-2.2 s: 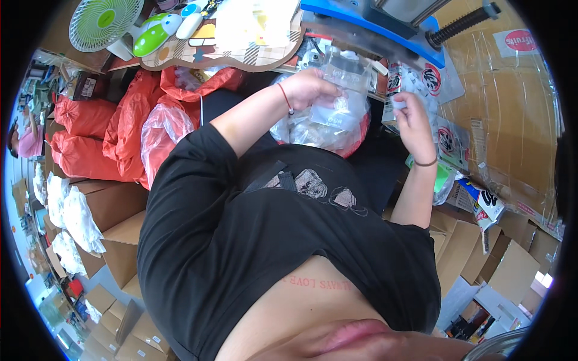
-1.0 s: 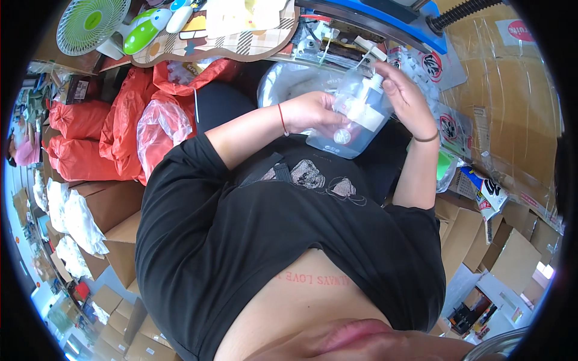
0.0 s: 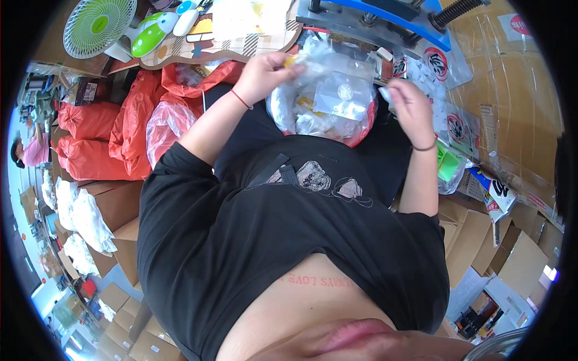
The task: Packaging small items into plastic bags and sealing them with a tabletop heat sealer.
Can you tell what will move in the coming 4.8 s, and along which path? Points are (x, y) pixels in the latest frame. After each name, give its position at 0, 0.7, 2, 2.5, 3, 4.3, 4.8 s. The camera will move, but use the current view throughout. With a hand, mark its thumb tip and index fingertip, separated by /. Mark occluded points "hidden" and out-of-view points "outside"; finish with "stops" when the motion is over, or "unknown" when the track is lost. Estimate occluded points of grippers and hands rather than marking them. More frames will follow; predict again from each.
clear plastic pouch: (316, 60) (352, 102) hidden hidden hidden hidden hidden
clear plastic pouch: hidden hidden (359, 108) (345, 80) (345, 82) hidden hidden
clear plastic pouch: hidden hidden hidden hidden (279, 46) (345, 83) (345, 83)
clear plastic pouch: hidden hidden hidden hidden hidden (262, 8) (305, 54)
white plastic spout: (385, 93) (369, 63) hidden hidden hidden hidden hidden
white plastic spout: hidden hidden hidden hidden hidden (418, 100) (414, 82)
left hand: (297, 68)/(297, 65) (354, 105)/(358, 104) (347, 109)/(345, 112) (345, 75)/(346, 73) (280, 60)/(279, 43) (299, 26)/(282, 14) (292, 64)/(292, 64)
right hand: (395, 86)/(395, 85) (425, 86)/(429, 74) (381, 75)/(378, 70) (407, 95)/(409, 83) (411, 94)/(418, 87) (414, 102)/(418, 92) (413, 85)/(414, 78)

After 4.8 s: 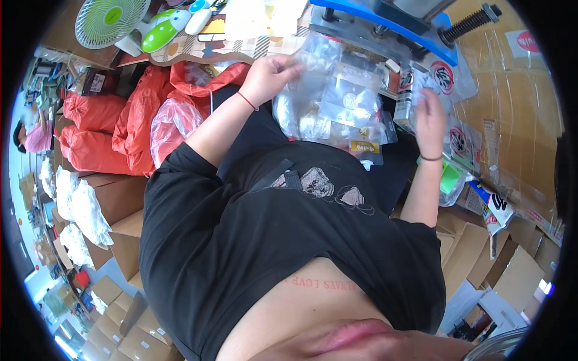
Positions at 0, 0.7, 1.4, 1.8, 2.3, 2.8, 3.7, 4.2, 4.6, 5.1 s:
clear plastic pouch: (314, 61) (361, 123) (350, 91) hidden hidden hidden hidden hidden hidden hidden
clear plastic pouch: hidden hidden (273, 25) (339, 82) (366, 128) (352, 91) hidden hidden hidden hidden
clear plastic pouch: hidden hidden hidden hidden hidden hidden (360, 125) (357, 90) (356, 95) (356, 95)
clear plastic pouch: hidden hidden hidden hidden hidden hidden hidden hidden (273, 2) (336, 76)
white plastic spout: (419, 95) (383, 90) hidden hidden hidden hidden hidden hidden hidden hidden
white plastic spout: hidden hidden (426, 121) (376, 100) (392, 97) hidden hidden hidden hidden hidden
white plastic spout: hidden hidden hidden hidden hidden hidden (383, 95) (363, 55) hidden hidden
left hand: (301, 70)/(301, 70) (361, 129)/(364, 130) (285, 42)/(280, 21) (314, 81)/(311, 81) (359, 126)/(365, 125) (322, 47)/(317, 42) (354, 118)/(354, 122) (352, 94)/(357, 91) (288, 22)/(271, 7) (313, 77)/(310, 79)
right hand: (418, 98)/(420, 90) (413, 97)/(409, 89) (427, 123)/(426, 117) (381, 100)/(380, 97) (401, 93)/(395, 83) (418, 110)/(423, 104) (387, 85)/(382, 79) (411, 96)/(409, 84) (410, 113)/(409, 104) (411, 98)/(414, 94)

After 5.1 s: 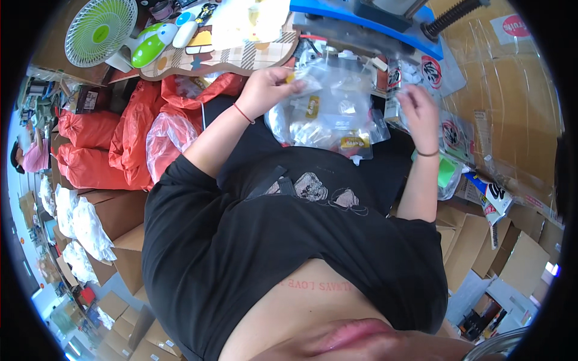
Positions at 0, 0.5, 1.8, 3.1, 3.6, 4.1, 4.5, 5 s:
clear plastic pouch: (323, 79) (357, 135) (342, 90) hidden hidden hidden hidden hidden
clear plastic pouch: hidden hidden hidden (360, 133) (344, 98) (339, 95) (339, 95) hidden
clear plastic pouch: hidden hidden hidden hidden hidden (248, 25) (302, 65) (342, 107)
white plastic spout: (401, 92) (376, 100) hidden hidden hidden hidden hidden hidden
white plastic spout: hidden hidden hidden (382, 105) (352, 57) hidden hidden hidden
left hand: (301, 83)/(298, 85) (357, 123)/(358, 130) (341, 90)/(344, 86) (353, 132)/(355, 136) (341, 98)/(345, 94) (268, 48)/(254, 26) (283, 71)/(284, 69) (336, 109)/(337, 108)
right hand: (399, 95)/(403, 92) (371, 95)/(376, 96) (398, 113)/(400, 104) (388, 106)/(385, 98) (414, 100)/(416, 89) (415, 100)/(419, 90) (386, 102)/(386, 96) (373, 106)/(372, 102)

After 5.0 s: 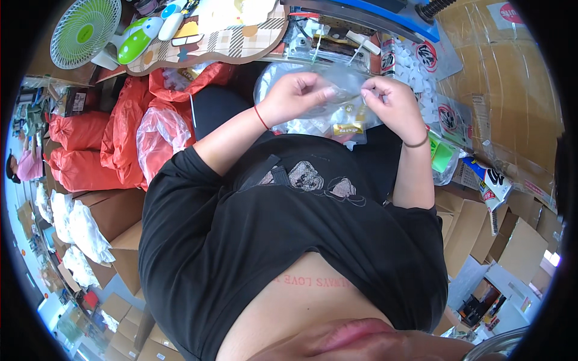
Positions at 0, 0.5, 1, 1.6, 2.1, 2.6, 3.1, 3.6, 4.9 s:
clear plastic pouch: (336, 92) (356, 102) (334, 78) (331, 85) (329, 83) hidden hidden hidden hidden
clear plastic pouch: hidden hidden hidden hidden hidden (237, 13) (243, 43) (321, 73) (329, 78)
white plastic spout: (366, 92) (373, 75) (342, 37) hidden hidden hidden hidden hidden hidden
white plastic spout: hidden hidden hidden hidden hidden hidden (347, 124) (370, 91) hidden
left hand: (329, 94)/(331, 93) (346, 114)/(344, 117) (334, 80)/(339, 79) (330, 71)/(335, 72) (326, 72)/(330, 74) (262, 38)/(252, 14) (249, 65)/(254, 48) (297, 77)/(294, 78) (243, 14)/(223, 2)
right hand: (368, 90)/(367, 86) (381, 75)/(377, 73) (416, 88)/(410, 88) (384, 125)/(392, 122) (379, 124)/(390, 102) (358, 119)/(355, 114) (344, 125)/(343, 119) (361, 95)/(362, 91) (403, 83)/(405, 69)

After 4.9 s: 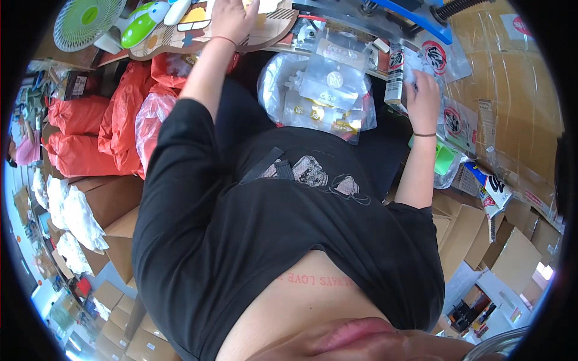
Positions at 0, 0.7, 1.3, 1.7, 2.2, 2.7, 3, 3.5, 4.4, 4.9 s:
clear plastic pouch: hidden (341, 65) (363, 108) (342, 72) (339, 71) hidden hidden hidden hidden hidden
clear plastic pouch: hidden hidden hidden hidden (248, 10) (336, 65) (358, 97) (342, 68) hidden hidden
clear plastic pouch: hidden hidden hidden hidden hidden hidden hidden hidden (337, 72) (357, 106)
white plastic spout: hidden (373, 48) (386, 76) (352, 32) hidden hidden hidden hidden hidden hidden
white plastic spout: hidden hidden hidden hidden (415, 90) (385, 70) (380, 66) hidden hidden hidden
white plastic spout: hidden hidden hidden hidden hidden hidden hidden hidden (368, 60) (382, 69)
left hand: (255, 3)/outside (319, 74)/(316, 74) (354, 101)/(355, 105) (338, 62)/(339, 62) (260, 25)/(254, 5) (311, 67)/(305, 68) (346, 95)/(344, 99) (339, 59)/(341, 61) (318, 79)/(310, 81) (352, 105)/(349, 110)
right hand: (411, 84)/(413, 70) (378, 55)/(373, 50) (390, 74)/(384, 69) (406, 93)/(406, 82) (416, 91)/(418, 80) (386, 65)/(382, 65) (379, 63)/(375, 64) (407, 86)/(410, 76) (362, 61)/(362, 59) (398, 62)/(392, 65)

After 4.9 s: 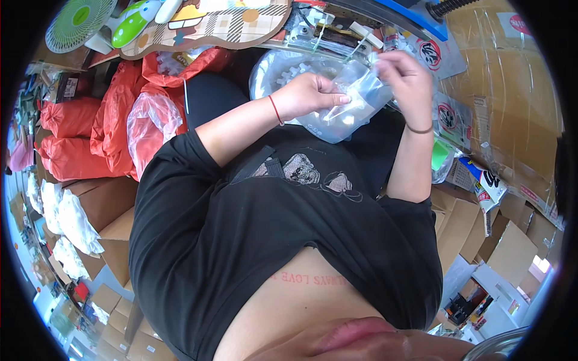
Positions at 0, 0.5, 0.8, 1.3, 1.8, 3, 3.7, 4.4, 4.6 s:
clear plastic pouch: (350, 101) (335, 84) (334, 69) (334, 70) hidden hidden hidden hidden hidden
clear plastic pouch: hidden hidden hidden (252, 35) (339, 79) (330, 66) hidden hidden hidden
clear plastic pouch: hidden hidden hidden hidden hidden (261, 31) (343, 98) (333, 70) (333, 70)
clear plastic pouch: hidden hidden hidden hidden hidden hidden hidden (236, 10) (268, 29)
white plastic spout: (375, 63) (347, 40) hidden hidden hidden hidden hidden hidden hidden
white plastic spout: hidden hidden hidden (422, 82) (354, 49) hidden hidden hidden hidden
white plastic spout: hidden hidden hidden hidden hidden (408, 80) (364, 61) hidden hidden
left hand: (345, 101)/(342, 106) (337, 85)/(342, 82) (332, 56)/(331, 54) (260, 48)/(259, 28) (331, 86)/(325, 91) (256, 41)/(249, 33) (339, 102)/(343, 101) (246, 17)/outside (257, 46)/(260, 29)
right hand: (392, 56)/(386, 59) (402, 80)/(402, 69) (401, 79)/(401, 68) (420, 80)/(426, 74) (363, 48)/(356, 48) (403, 82)/(406, 77) (393, 66)/(392, 55) (403, 77)/(406, 72) (411, 83)/(413, 80)

